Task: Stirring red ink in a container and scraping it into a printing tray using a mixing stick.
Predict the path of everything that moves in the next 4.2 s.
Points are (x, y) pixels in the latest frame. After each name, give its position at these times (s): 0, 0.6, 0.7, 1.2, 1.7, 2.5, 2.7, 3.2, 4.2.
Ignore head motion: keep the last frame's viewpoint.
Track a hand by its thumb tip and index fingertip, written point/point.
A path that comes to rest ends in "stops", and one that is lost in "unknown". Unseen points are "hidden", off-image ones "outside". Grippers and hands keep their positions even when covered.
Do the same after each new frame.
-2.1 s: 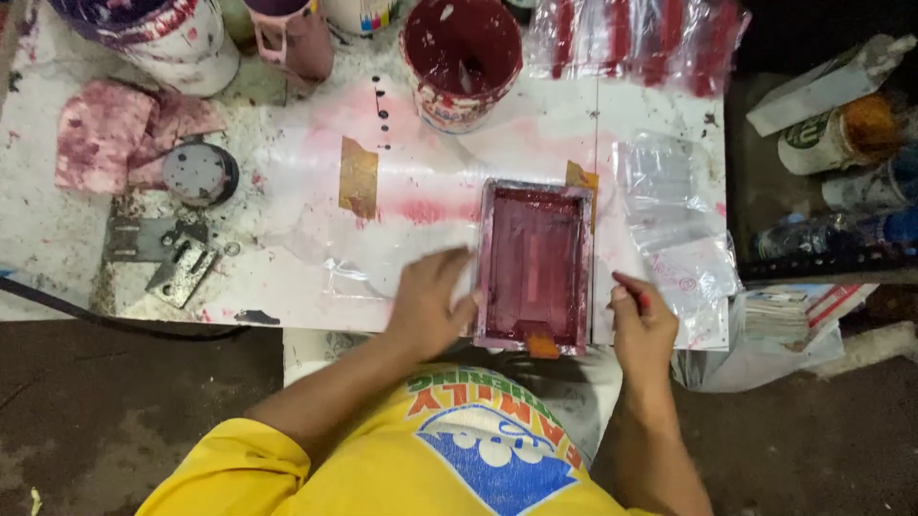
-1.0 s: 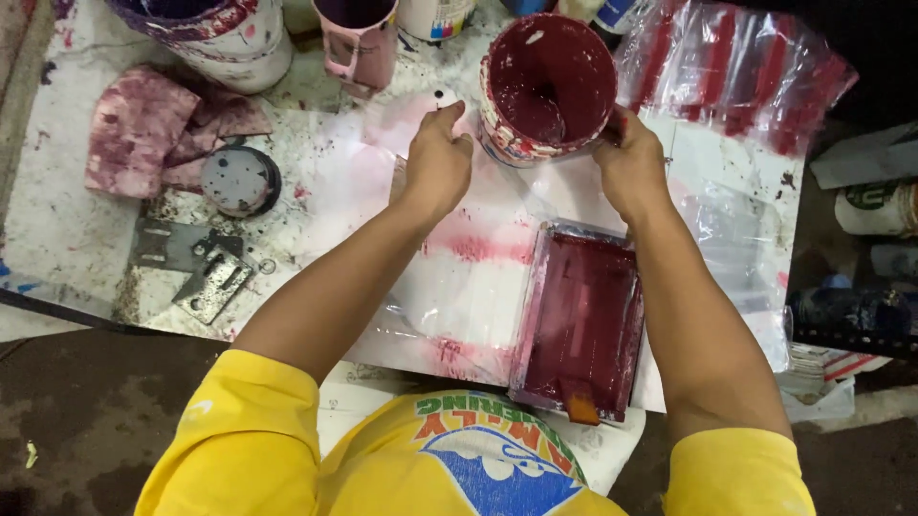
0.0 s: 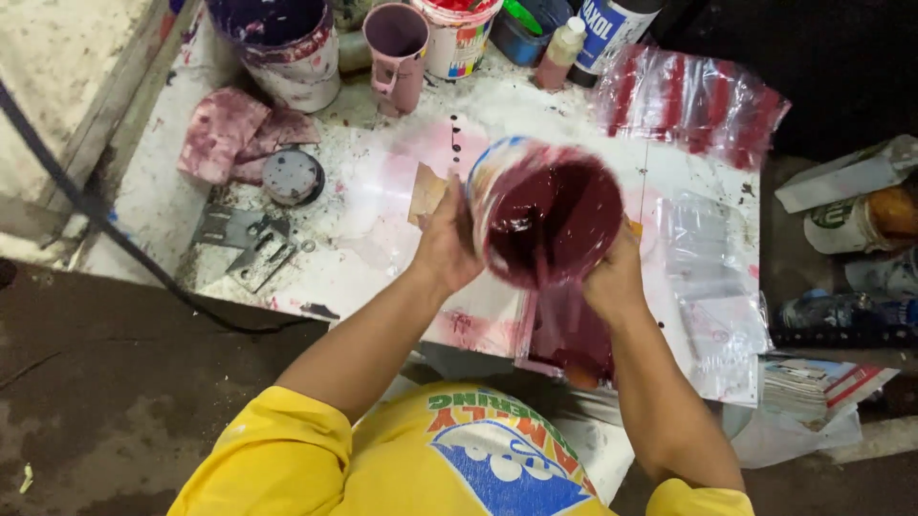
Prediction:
white tub of red ink: (545, 212) (505, 276) (509, 281) (521, 279) (522, 280) (513, 280) stops
ink-coated mixing stick: (541, 258) (541, 258) (529, 300) (542, 340) (532, 344) (533, 330) (552, 318) (551, 323) (537, 339)
left hand: (455, 174)/(493, 167) (425, 226)/(487, 221) (429, 231)/(481, 225) (443, 237)/(493, 231) (442, 243)/(497, 237) (441, 239)/(482, 234) (442, 239)/(482, 235) (437, 239)/(475, 235) (437, 240)/(473, 239)
right hand: (565, 236)/(564, 230) (502, 407)/(513, 368) (505, 398)/(513, 371) (555, 387)/(543, 369) (537, 375)/(538, 362) (539, 371)/(537, 355) (551, 352)/(552, 343) (563, 355)/(557, 343) (548, 362)/(544, 351)

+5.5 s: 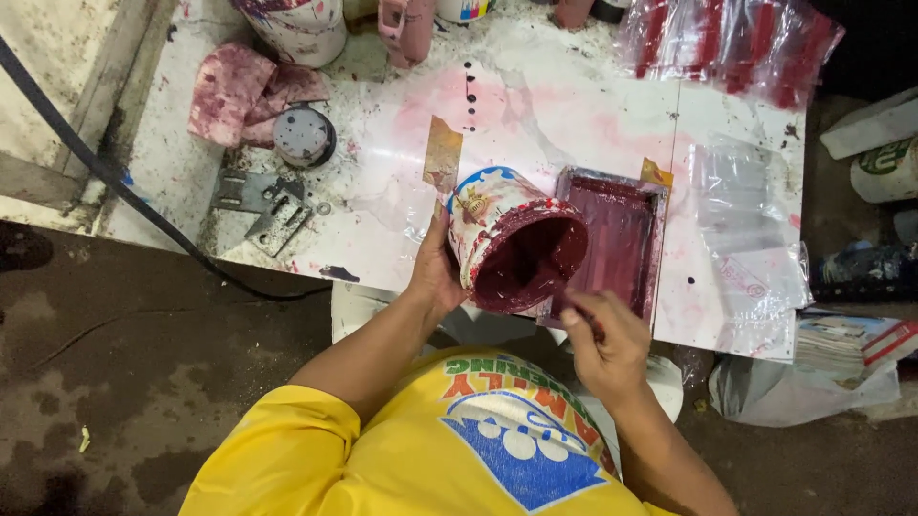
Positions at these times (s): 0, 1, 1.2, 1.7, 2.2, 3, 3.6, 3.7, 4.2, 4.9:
white tub of red ink: (518, 241) (513, 243) (513, 241) (506, 236) (498, 235) (508, 234) stops
ink-coated mixing stick: (561, 292) (553, 299) (543, 297) (558, 292) (567, 292) (549, 290) (509, 295) (536, 292) (522, 299) (547, 289)
left hand: (445, 205)/(478, 203) (440, 205)/(475, 205) (438, 204)/(476, 206) (434, 200)/(476, 199) (423, 196)/(472, 196) (427, 199)/(476, 196) stops
right hand: (564, 308)/(562, 297) (563, 313)/(559, 302) (559, 315)/(554, 306) (571, 315)/(574, 288) (420, 465)/(392, 457) (546, 318)/(549, 297) (520, 328)/(512, 308) (541, 326)/(540, 306) (530, 333)/(528, 313) (557, 307)/(551, 297)

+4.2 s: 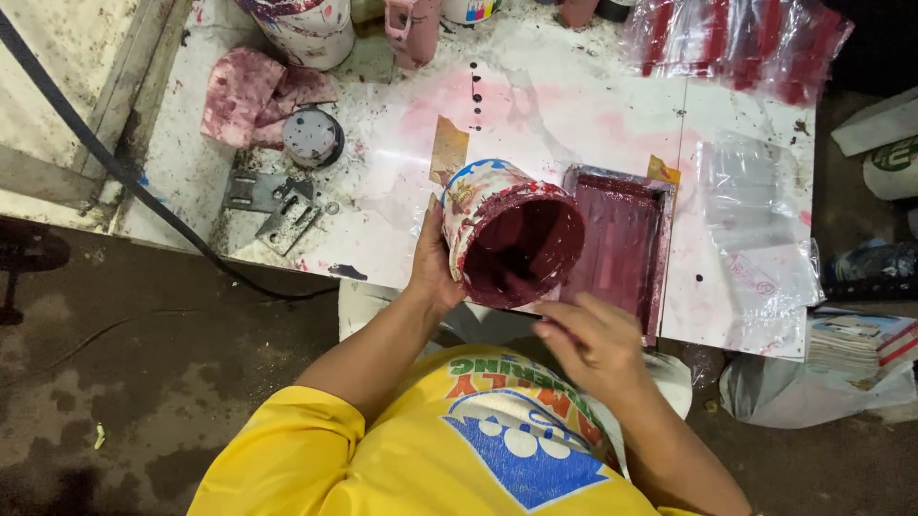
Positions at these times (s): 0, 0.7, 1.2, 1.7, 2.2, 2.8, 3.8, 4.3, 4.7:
ink-coated mixing stick: (529, 297) (554, 286) (549, 296) (569, 283) (564, 280) (570, 273) (558, 296) (546, 302) (571, 269)
right hand: (537, 329)/(535, 310) (564, 303)/(558, 294) (560, 308)/(555, 298) (566, 297)/(563, 285) (571, 300)/(563, 287) (577, 300)/(569, 289) (574, 303)/(564, 296) (565, 315)/(556, 306) (569, 317)/(571, 294)

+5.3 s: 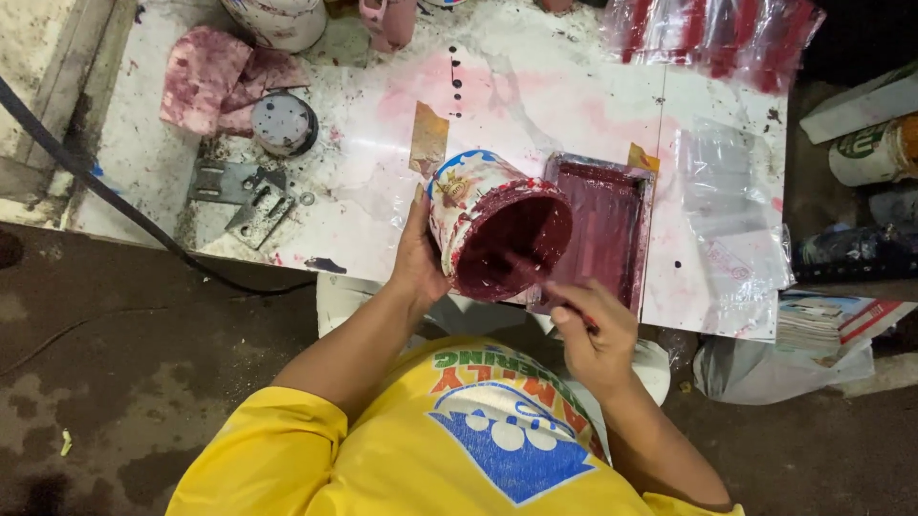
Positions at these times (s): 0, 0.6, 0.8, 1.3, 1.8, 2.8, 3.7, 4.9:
ink-coated mixing stick: (546, 285) (551, 276) (545, 290) (555, 280) (557, 267) (547, 282) (539, 285) (512, 286)
right hand: (551, 304)/(543, 290) (564, 295)/(554, 282) (558, 298)/(548, 287) (564, 290)/(553, 278) (568, 291)/(556, 279) (559, 291)/(551, 282) (560, 295)/(550, 288) (531, 310)/(520, 294)

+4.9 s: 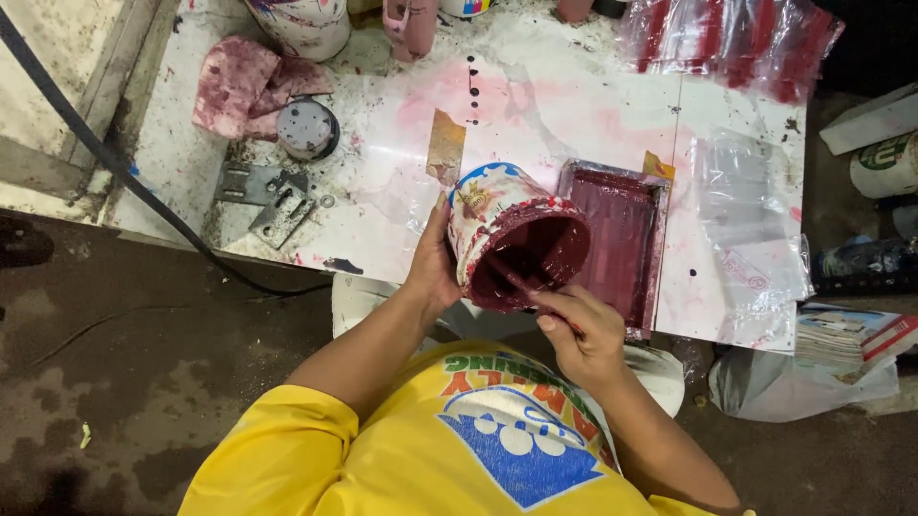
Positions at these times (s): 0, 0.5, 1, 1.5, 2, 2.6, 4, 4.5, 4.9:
ink-coated mixing stick: (525, 288) (569, 267) (568, 269) (542, 295) (552, 294) (558, 285) (570, 267) (545, 295) (549, 295)
right hand: (544, 312)/(532, 296) (567, 304)/(567, 287) (570, 301)/(568, 286) (565, 309)/(555, 301) (559, 311)/(552, 299) (574, 305)/(564, 290) (572, 310)/(571, 287) (555, 311)/(548, 304) (555, 311)/(547, 303)

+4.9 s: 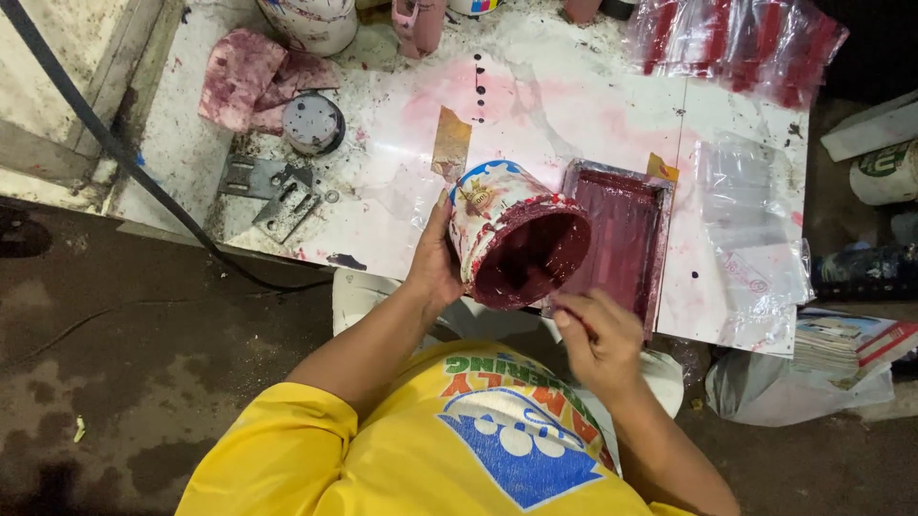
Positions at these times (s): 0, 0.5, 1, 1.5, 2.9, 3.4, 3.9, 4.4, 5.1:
ink-coated mixing stick: (554, 292) (546, 291) (573, 270) (556, 285) (547, 290) (573, 270) (546, 287) (574, 269) (573, 273)
right hand: (559, 309)/(551, 300) (564, 305)/(555, 296) (584, 295)/(574, 282) (573, 297)/(564, 289) (561, 304)/(556, 293) (572, 301)/(567, 286) (568, 297)/(557, 291) (585, 295)/(574, 284) (582, 298)/(571, 287)

